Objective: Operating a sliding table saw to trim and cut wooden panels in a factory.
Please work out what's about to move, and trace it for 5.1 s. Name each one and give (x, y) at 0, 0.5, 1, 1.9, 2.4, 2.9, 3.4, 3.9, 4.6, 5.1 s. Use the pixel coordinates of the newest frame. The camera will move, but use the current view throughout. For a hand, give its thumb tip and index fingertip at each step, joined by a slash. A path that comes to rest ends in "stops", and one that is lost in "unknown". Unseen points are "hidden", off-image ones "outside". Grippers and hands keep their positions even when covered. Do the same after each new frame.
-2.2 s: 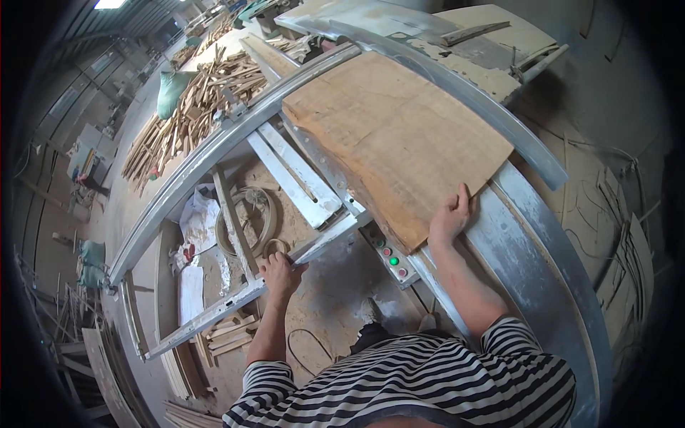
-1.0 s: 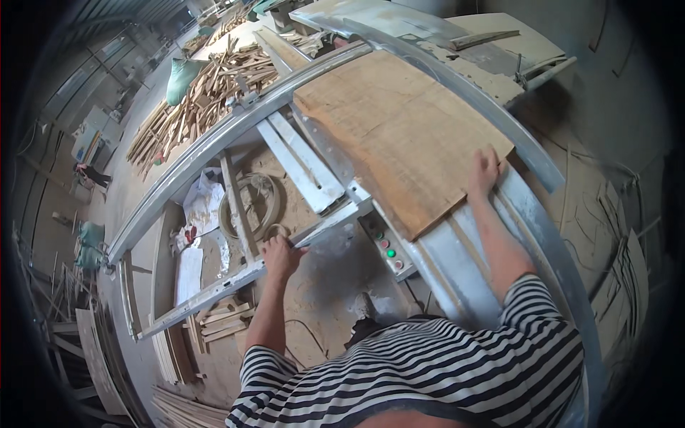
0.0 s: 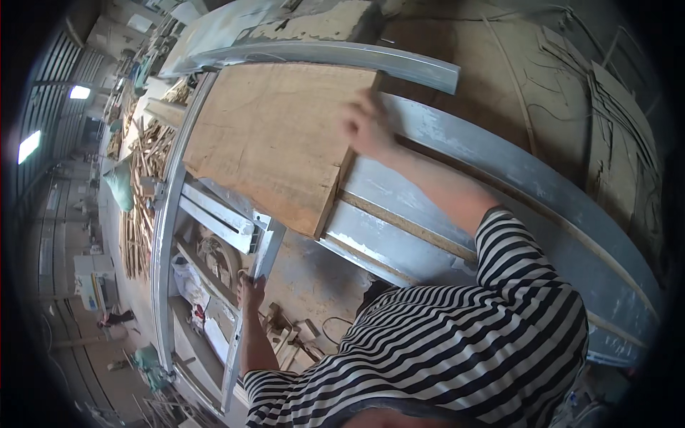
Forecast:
left hand: (264, 276)/(246, 274) (282, 212)/(290, 220) (280, 204)/(273, 217) (281, 214)/(271, 220) (277, 210)/(274, 214) (277, 208)/(270, 213) (276, 204)/(269, 208) (272, 210)/(267, 214) (267, 210)/(270, 213) (268, 211)/(276, 216)
right hand: (347, 121)/(346, 106) (366, 80)/(384, 68) (368, 81)/(382, 69) (374, 81)/(384, 76) (366, 83)/(381, 70) (365, 82)/(382, 67) (376, 83)/(377, 85) (326, 133)/(327, 133) stops

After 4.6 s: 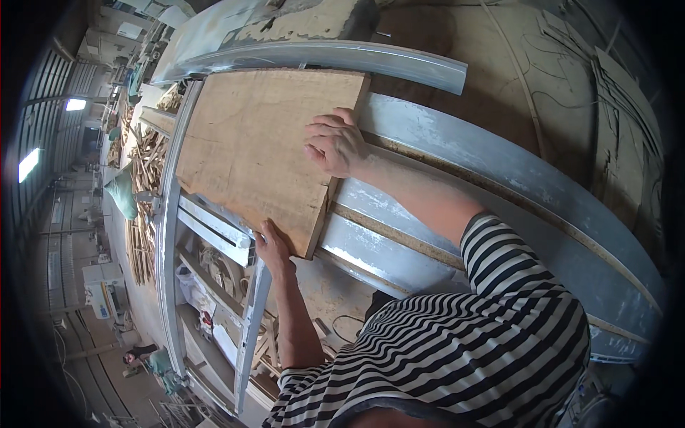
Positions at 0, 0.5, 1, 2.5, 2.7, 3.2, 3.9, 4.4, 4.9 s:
left hand: (263, 222)/(266, 224) (264, 222)/(273, 226) (267, 223)/(267, 226) (270, 229)/(284, 226) (270, 225)/(284, 223) (273, 223)/(282, 226) (270, 230)/(279, 233) (267, 231)/(279, 235) (274, 229)/(276, 230)
right hand: (309, 149)/(311, 144) (312, 144)/(312, 141) (312, 145)/(312, 141) (365, 77)/(363, 70) (363, 81)/(361, 71) (373, 87)/(366, 72) (378, 82)/(372, 76) (378, 81)/(373, 77) (351, 80)/(364, 76)

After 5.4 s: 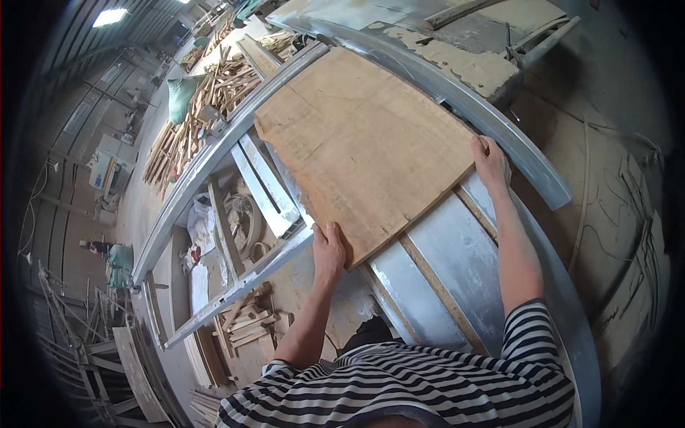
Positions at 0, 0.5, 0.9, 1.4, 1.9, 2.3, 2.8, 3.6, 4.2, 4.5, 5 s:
live-edge wooden slab: (362, 144) (361, 141) (359, 144) (362, 145) (364, 148) (364, 149) (359, 146) (361, 166) (365, 247) (371, 293) (46, 268)
left hand: (331, 223)/(324, 221) (328, 221)/(326, 224) (329, 209)/(325, 212) (329, 210)/(319, 205) (331, 210)/(319, 210) (328, 212)/(336, 213) (332, 212)/(329, 215) (338, 221)/(347, 234) (323, 303)/(331, 295) (265, 328)/(236, 299) (161, 275)/(153, 240)
right hand: (474, 139)/(480, 137) (470, 141)/(478, 139) (471, 137)/(479, 139) (470, 137)/(478, 138) (420, 169)/(419, 159) (420, 162)/(422, 162) (418, 163)/(420, 160) (412, 238)/(411, 206) (406, 315)/(397, 313) (429, 377)/(388, 403) unknown

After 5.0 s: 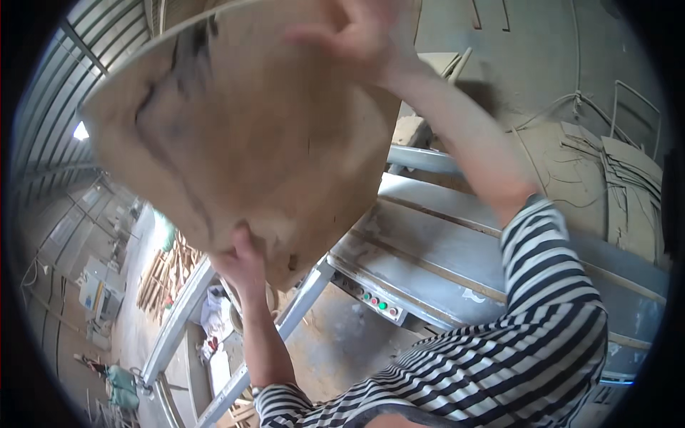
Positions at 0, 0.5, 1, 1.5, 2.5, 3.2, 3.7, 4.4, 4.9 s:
live-edge wooden slab: (257, 134) (231, 165) (313, 217) (348, 237) (351, 235) (336, 212) (335, 210) (343, 202) (345, 199)
left hand: (239, 226)/(229, 221) (198, 231)/(196, 228) (231, 222)/(230, 227) (284, 247)/(288, 257) (323, 287)/(323, 293) (309, 258)/(312, 264) (309, 256)/(312, 261) (305, 271)/(311, 271) (293, 282)/(286, 279)
right hand: (307, 42)/outside (342, 168)/(341, 164) (365, 155)/(385, 158) (387, 185)/(413, 186) (435, 197)/(438, 193) (409, 170)/(412, 170) (409, 166)/(412, 164) (374, 205)/(377, 207) (374, 205)/(379, 208)

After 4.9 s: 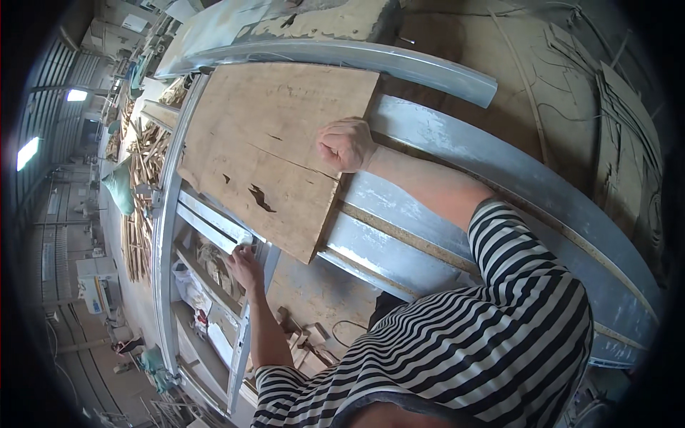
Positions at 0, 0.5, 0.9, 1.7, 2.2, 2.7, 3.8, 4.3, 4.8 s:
live-edge wooden slab: (276, 144) (275, 145) (266, 150) (263, 153) (264, 151) (264, 150) (273, 148) stops
left hand: (246, 248)/(239, 246) (261, 254)/(259, 260) (261, 250)/(264, 262) (262, 250)/(258, 262) (260, 251)/(256, 260) (261, 251)/(258, 261) (260, 213)/(247, 206) stops
right hand: (321, 145)/(330, 146) (325, 143)/(330, 146) (323, 141)/(330, 144) (324, 156)/(323, 151) (323, 155)/(321, 150) (325, 153)/(321, 148) (377, 67)/(392, 78) (379, 67)/(393, 79) (376, 66)/(390, 68)

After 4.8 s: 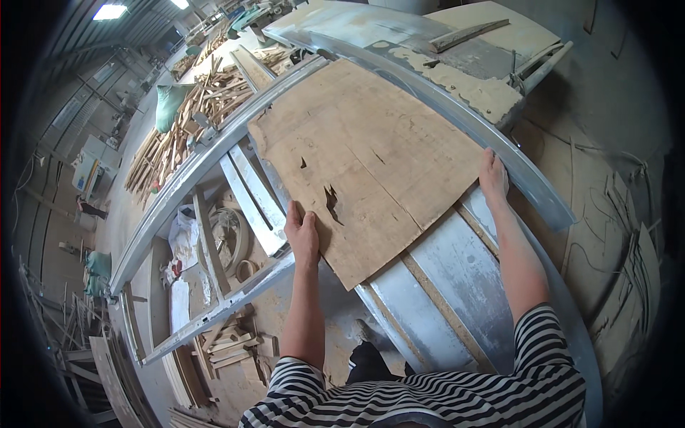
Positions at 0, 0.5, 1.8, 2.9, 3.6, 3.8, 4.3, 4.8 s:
left hand: (310, 213)/(299, 198) (256, 247)/(256, 241) (267, 254)/(269, 263) stops
right hand: (487, 148)/(492, 155) (417, 205)/(413, 200) (415, 202)/(411, 197) stops

